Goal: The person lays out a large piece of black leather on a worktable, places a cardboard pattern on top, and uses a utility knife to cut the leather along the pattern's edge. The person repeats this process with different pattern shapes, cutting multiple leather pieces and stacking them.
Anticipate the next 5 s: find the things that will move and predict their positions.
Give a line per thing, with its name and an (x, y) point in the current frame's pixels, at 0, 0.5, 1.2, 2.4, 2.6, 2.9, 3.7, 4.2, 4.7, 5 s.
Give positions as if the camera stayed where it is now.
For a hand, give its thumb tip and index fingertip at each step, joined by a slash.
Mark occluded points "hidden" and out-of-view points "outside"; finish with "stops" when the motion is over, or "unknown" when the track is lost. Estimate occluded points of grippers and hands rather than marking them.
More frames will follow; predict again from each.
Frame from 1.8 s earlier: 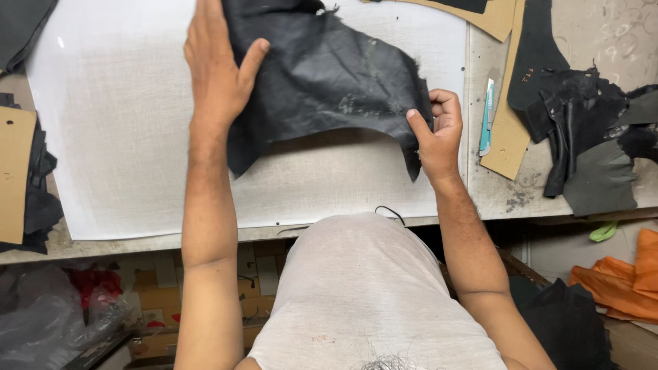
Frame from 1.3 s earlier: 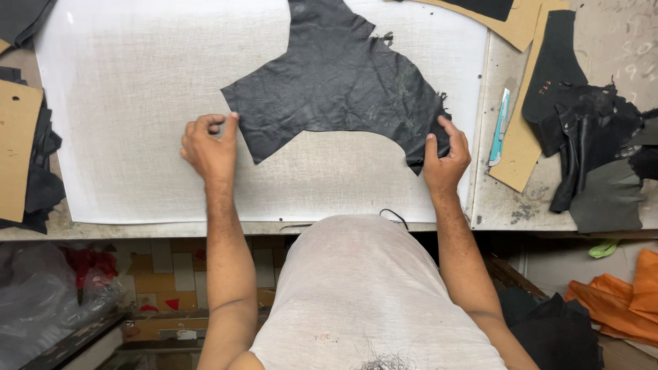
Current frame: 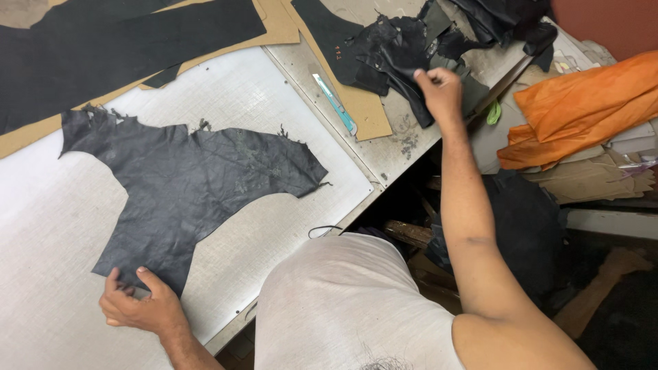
Y-shaped black leather piece: (185, 185) (146, 193) (146, 193) (233, 179) (304, 143) (416, 15) hidden hidden hidden hidden
arched black leather piece: (465, 87) (229, 192) (175, 221) (50, 302) (50, 302) (32, 310) (137, 286) (168, 256) (152, 245) (164, 243)
curved cardboard pattern: (355, 103) (355, 103) (355, 103) (355, 103) (355, 103) (355, 103) (314, 44) (185, 183) (182, 263) (188, 272)
left hand: (142, 277)/(122, 277) (283, 250)/(265, 193) (149, 295)/(111, 299) (275, 226)/(280, 204) (241, 221)/(238, 202) (150, 236)/(121, 234) (203, 276)/(162, 263) (123, 321)/(118, 334) (121, 330)/(106, 333) (132, 330)/(121, 327)
right hand: (416, 73)/(419, 79) (260, 196)/(237, 183) (289, 165)/(288, 144) (265, 199)/(265, 184) (342, 120)/(335, 107) (424, 39)/(427, 1) (384, 83)/(385, 78) (261, 180)/(269, 153) (180, 293)/(153, 285) (183, 303)/(160, 291)

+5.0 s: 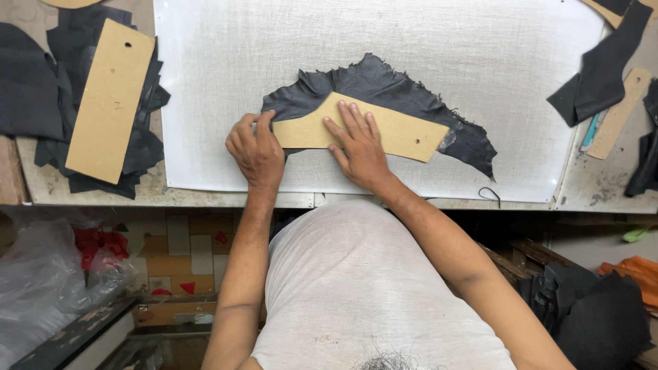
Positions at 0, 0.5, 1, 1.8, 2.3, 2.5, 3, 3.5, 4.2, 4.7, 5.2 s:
arched black leather piece: (372, 87) (339, 89) (368, 83) (372, 83) (348, 69) stops
curved cardboard pattern: (360, 128) (363, 131) (339, 116) (347, 114) (346, 113) (346, 114) (346, 115) (349, 120) (337, 113) (310, 120) (293, 119)
teal utility knife: (592, 131) (592, 131) (592, 131) (592, 131) (592, 131) (592, 131) (634, 110) (459, 135) (429, 133) (392, 112) (189, 126)
left hand: (275, 125)/(275, 115) (356, 149)/(354, 117) (340, 139)/(325, 102) (419, 143)/(433, 121) (423, 139)/(435, 116) (422, 140)/(436, 118) (423, 142)/(432, 118) (338, 138)/(347, 123) (263, 145)/(269, 130) (268, 155)/(257, 132) (291, 165)/(261, 120)
right hand: (331, 147)/(327, 120) (332, 91)/(344, 82) (383, 77)/(384, 59) (454, 88)/(460, 94) (593, 124)/(599, 117) (602, 121)/(609, 117) (612, 133)/(641, 118) (448, 133)/(443, 125) (407, 133)/(419, 119) (402, 116)/(404, 96) (214, 113)/(207, 109)

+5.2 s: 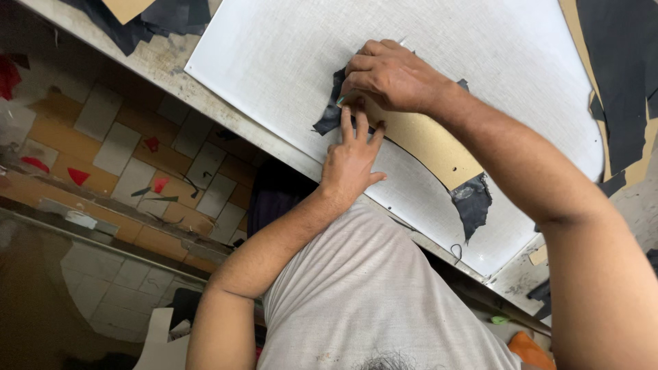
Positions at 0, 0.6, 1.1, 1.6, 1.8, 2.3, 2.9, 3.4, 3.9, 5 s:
curved cardboard pattern: (419, 139) (403, 136) (400, 123) (410, 120) (399, 122) (400, 133) (443, 153) (420, 149) (423, 153) outside
teal utility knife: (343, 100) (357, 88) (391, 93) (431, 92) (418, 91) (513, 174) (501, 196) (492, 211) (501, 189) (541, 232)
black leather panel with marking: (613, 185) (613, 185) (613, 185) (613, 185) (613, 185) (613, 185) (613, 185) (613, 185) hidden (592, 200)
left hand: (383, 178)/(380, 123) (376, 179)/(374, 126) (378, 177)/(378, 121) (380, 180)/(381, 121) (377, 184)/(377, 127) (364, 171)/(370, 135) (403, 125)/(440, 129) (388, 127)/(428, 132) (463, 174)/(491, 173) (345, 222)/(345, 213)
right hand: (352, 95)/(346, 87) (375, 94)/(364, 80) (411, 110)/(395, 91) (435, 98)/(433, 84) (423, 102)/(421, 87) (508, 177)/(510, 167) (385, 156)/(378, 139) (497, 218)/(491, 208) (495, 189)/(507, 180) (562, 218)/(576, 212)

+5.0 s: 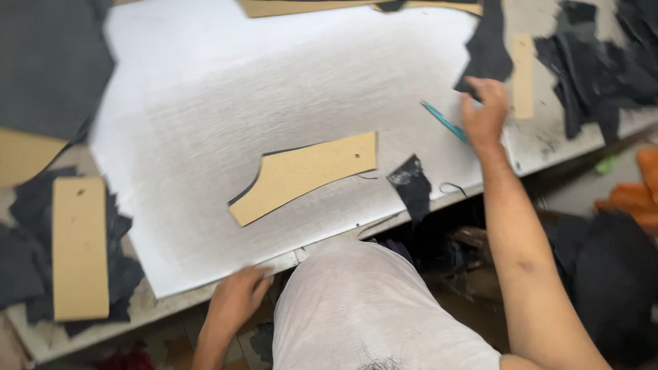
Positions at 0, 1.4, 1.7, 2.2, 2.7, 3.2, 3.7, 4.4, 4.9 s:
arched black leather piece: (300, 150) (300, 150) (278, 165) (300, 179) (204, 194) (5, 266) hidden hidden hidden
teal utility knife: (444, 120) (444, 120) (444, 120) (444, 120) (444, 120) (444, 120) (444, 120) (452, 118) (517, 124)
black leather panel with marking: (487, 51) (295, 186) (269, 164) (293, 183) (199, 184) (4, 259) (51, 229) hidden hidden
rectangular cardboard pattern: (80, 248) (80, 248) (80, 248) (80, 248) (93, 202) outside (20, 242) (20, 242) hidden
small black leather offcut: (412, 187) (412, 187) (412, 187) (412, 187) (412, 187) (414, 195) (416, 202) hidden hidden
left hand: (269, 281)/(268, 272) (242, 208)/(241, 191) (236, 194)/(191, 186) (263, 201)/(254, 201) (82, 280)/(36, 274) outside (114, 239)/(71, 233) (285, 195)/(263, 164) (286, 200)/(266, 171)
right hand: (467, 99)/(471, 84) (341, 156)/(338, 142) (330, 152)/(330, 129) (319, 182)/(305, 148) (165, 184)/(163, 171) (45, 339)/(25, 295) (336, 207)/(341, 169) (460, 129)/(456, 118) (449, 130)/(479, 108)

